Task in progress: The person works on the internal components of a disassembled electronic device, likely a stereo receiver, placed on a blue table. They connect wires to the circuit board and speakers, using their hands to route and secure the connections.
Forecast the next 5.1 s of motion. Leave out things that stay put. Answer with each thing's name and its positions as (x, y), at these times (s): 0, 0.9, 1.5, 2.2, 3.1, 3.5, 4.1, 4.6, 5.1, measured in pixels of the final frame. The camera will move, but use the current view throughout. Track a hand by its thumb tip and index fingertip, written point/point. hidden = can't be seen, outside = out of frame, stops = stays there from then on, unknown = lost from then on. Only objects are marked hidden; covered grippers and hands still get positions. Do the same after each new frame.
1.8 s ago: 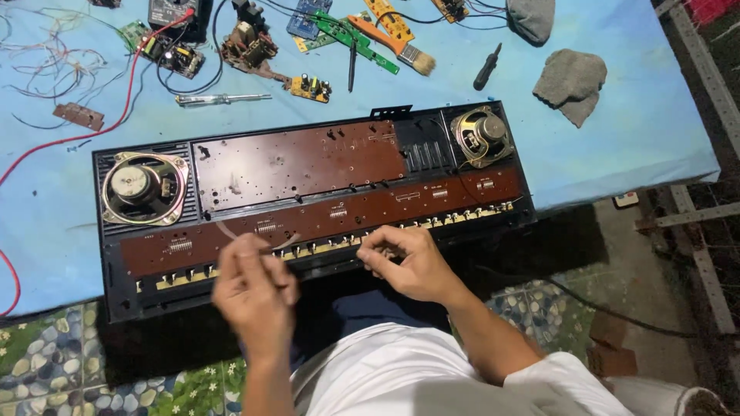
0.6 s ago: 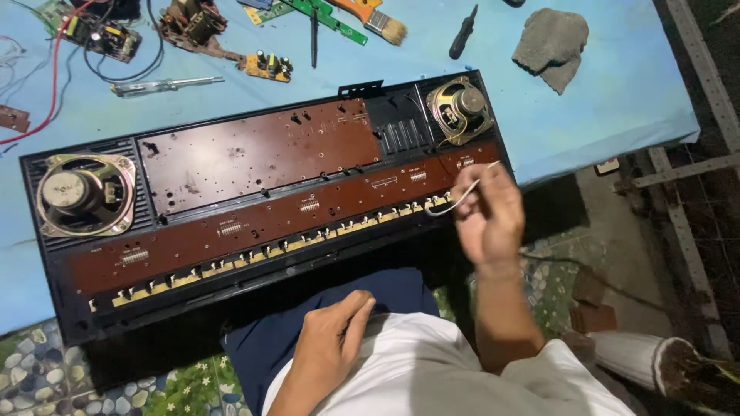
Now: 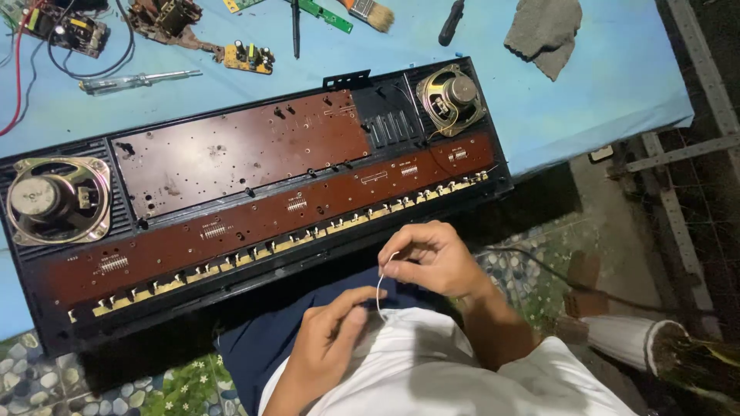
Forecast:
short white wire: (379, 283) (370, 293) (377, 260) (372, 263) (502, 135) (498, 133) (489, 129) (474, 131) (473, 126)
left hand: (364, 311)/(384, 300) (352, 303)/(360, 297) (351, 292)/(358, 285) (360, 276)/(363, 261) (288, 231)/(262, 203) stops
right hand: (390, 274)/(388, 262) (409, 294)/(412, 291) (397, 240)/(395, 224) (383, 259)/(378, 251) (495, 153)/(501, 146) (490, 153)/(497, 146) (485, 152)/(490, 147) (475, 150)/(479, 142) (473, 147)/(477, 142)

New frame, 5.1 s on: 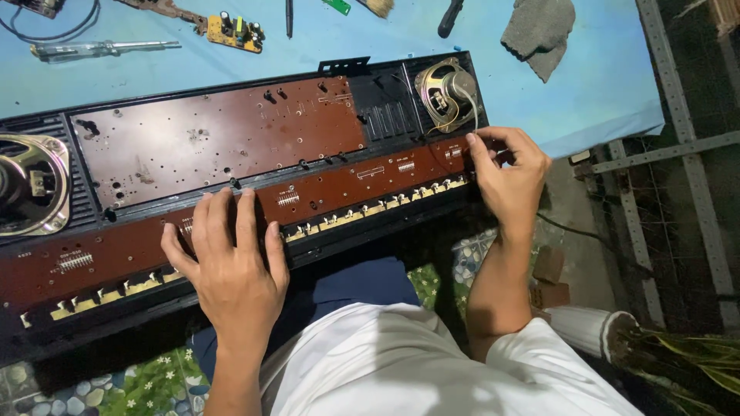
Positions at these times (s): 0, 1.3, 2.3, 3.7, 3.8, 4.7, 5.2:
short white wire: (475, 118) (474, 129) (397, 118) (331, 136) (332, 138) (331, 154) (327, 143)
left hand: (272, 223)/(246, 190) (273, 225)/(249, 191) (266, 258)/(251, 219) (268, 256)/(251, 219) (280, 249)/(264, 212) (334, 221)/(301, 176) (334, 219)/(312, 174)
right hand: (474, 139)/(478, 135) (474, 151)/(478, 141) (390, 159)/(392, 145) (335, 174)/(334, 162) (336, 176)/(335, 165) (340, 187)/(339, 174) (338, 172)/(340, 163)

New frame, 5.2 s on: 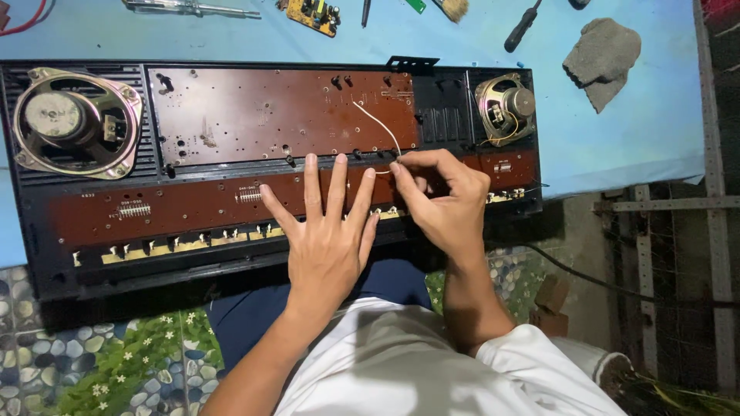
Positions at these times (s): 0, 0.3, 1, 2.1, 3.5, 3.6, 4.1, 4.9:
short white wire: (394, 139) (385, 133) (387, 127) (378, 152) (374, 164) (374, 162) stops
right hand: (398, 170)/(403, 161) (392, 160)/(399, 153) (377, 133)/(382, 119) (359, 102)/(358, 96) (351, 103)/(352, 95) (349, 101)/(351, 95) (357, 106)/(353, 96) (353, 97)/(354, 95)

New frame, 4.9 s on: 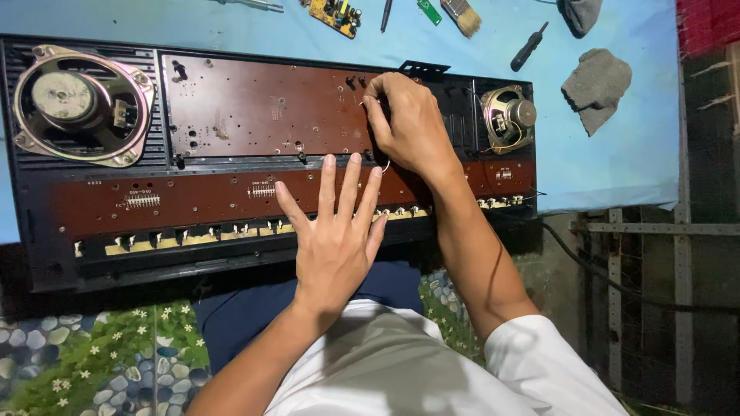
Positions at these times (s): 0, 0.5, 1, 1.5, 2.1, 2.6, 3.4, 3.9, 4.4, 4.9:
short white wire: (387, 162) (387, 160) (390, 161) (396, 160) (405, 122) (399, 120) hidden hidden hidden hidden
left hand: (384, 216)/(375, 165) (385, 215)/(376, 163) (387, 212)/(385, 169) (388, 224)/(383, 178) (366, 243)/(361, 197) (364, 242)/(360, 197) (354, 251)/(348, 211) (317, 265)/(325, 235) (313, 266)/(319, 244) (266, 256)/(258, 221)
right hand: (372, 100)/(374, 99) (369, 101)/(374, 97) (369, 105)/(375, 105) (381, 109)/(383, 92) (399, 168)/(391, 155) (397, 170)/(393, 163) (291, 57)/outside outside outside outside

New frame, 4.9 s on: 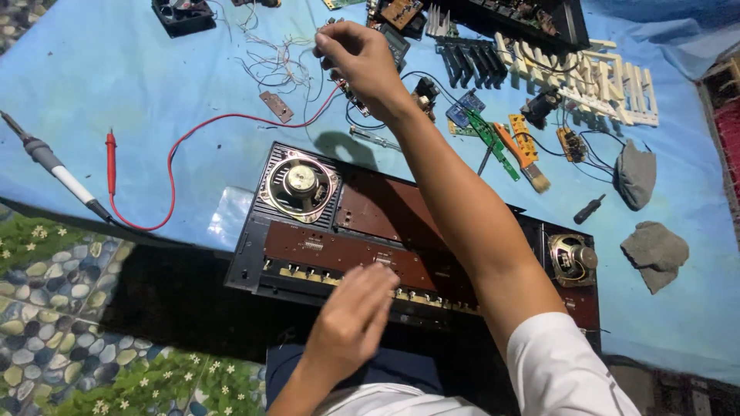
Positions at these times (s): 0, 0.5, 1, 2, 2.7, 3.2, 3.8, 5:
long thin gray wire: (320, 72) (399, 134) (408, 130) (484, 179) (455, 225) (436, 221) (429, 215) (427, 253)
left hand: (387, 305)/(394, 278) (351, 230)/(320, 188) (357, 122)/(346, 128) (323, 180)/(324, 177) (348, 206)/(332, 222) (299, 194)/(307, 193) (302, 188)/(295, 192) (269, 250)/(280, 235)
right hand: (319, 42)/(314, 40) (440, 69)/(430, 58) (516, 104)/(514, 92) (697, 153)/(683, 147) (597, 233)/(595, 218) (573, 257)/(571, 246) (559, 258)/(559, 242) (550, 239)/(553, 224)

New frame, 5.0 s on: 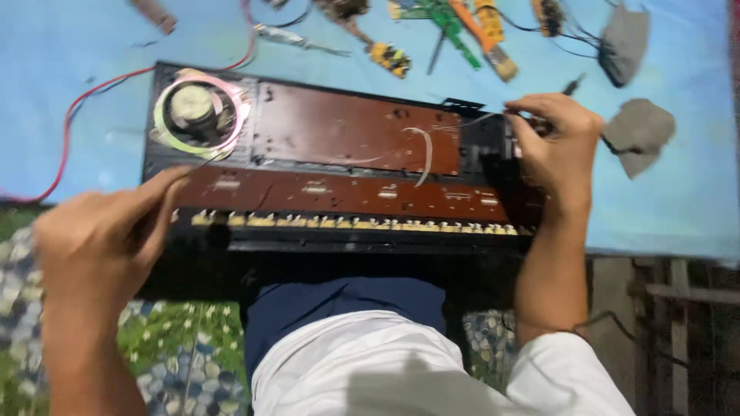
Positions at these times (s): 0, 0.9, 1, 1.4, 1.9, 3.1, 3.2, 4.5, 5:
long thin gray wire: (358, 159) (485, 242) (482, 257) (442, 226) (438, 238) (405, 246) (404, 246) (291, 195) (326, 146)
left hand: (165, 185)/(172, 165) (384, 206)/(388, 202) (382, 219)/(386, 215) (290, 243)/(295, 238) (273, 261)/(280, 253) (205, 296)/(212, 271) (205, 309)/(213, 272) (121, 182)/(111, 165) (152, 188)/(157, 181)
right hand: (511, 118)/(512, 99) (598, 215)/(602, 208) (595, 216)/(599, 207) (598, 217)/(602, 211) (599, 213)/(606, 208) (584, 212)/(590, 206) (585, 211)/(590, 206) (322, 130)/(293, 78) (184, 178)/(172, 171)

